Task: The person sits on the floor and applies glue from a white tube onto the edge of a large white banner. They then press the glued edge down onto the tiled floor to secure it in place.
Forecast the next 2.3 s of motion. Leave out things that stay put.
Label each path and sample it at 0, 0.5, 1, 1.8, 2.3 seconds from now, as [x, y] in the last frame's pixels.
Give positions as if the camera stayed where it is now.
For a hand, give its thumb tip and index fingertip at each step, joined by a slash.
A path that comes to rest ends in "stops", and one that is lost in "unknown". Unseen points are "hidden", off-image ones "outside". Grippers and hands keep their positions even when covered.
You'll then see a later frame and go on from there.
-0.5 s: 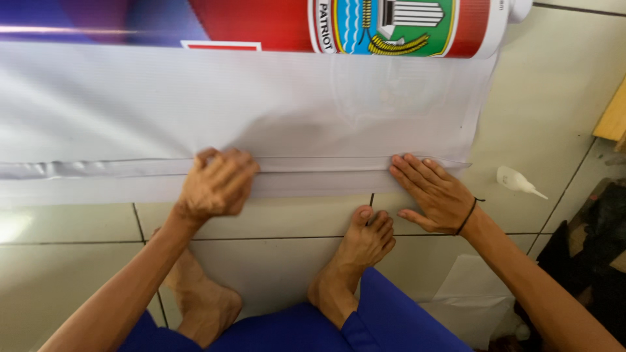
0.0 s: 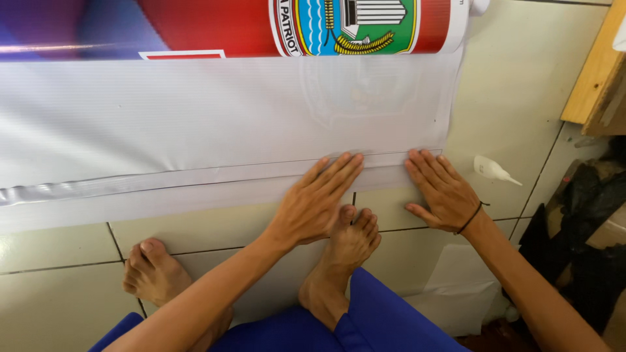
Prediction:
left hand: [338, 204]/[365, 169] [363, 204]/[390, 170] [256, 229]/[281, 190] [423, 177]/[446, 154] [423, 170]/[441, 163]
right hand: [406, 212]/[407, 168] [406, 207]/[432, 162] [402, 208]/[427, 170] [479, 167]/[491, 165] [473, 174]/[483, 173]

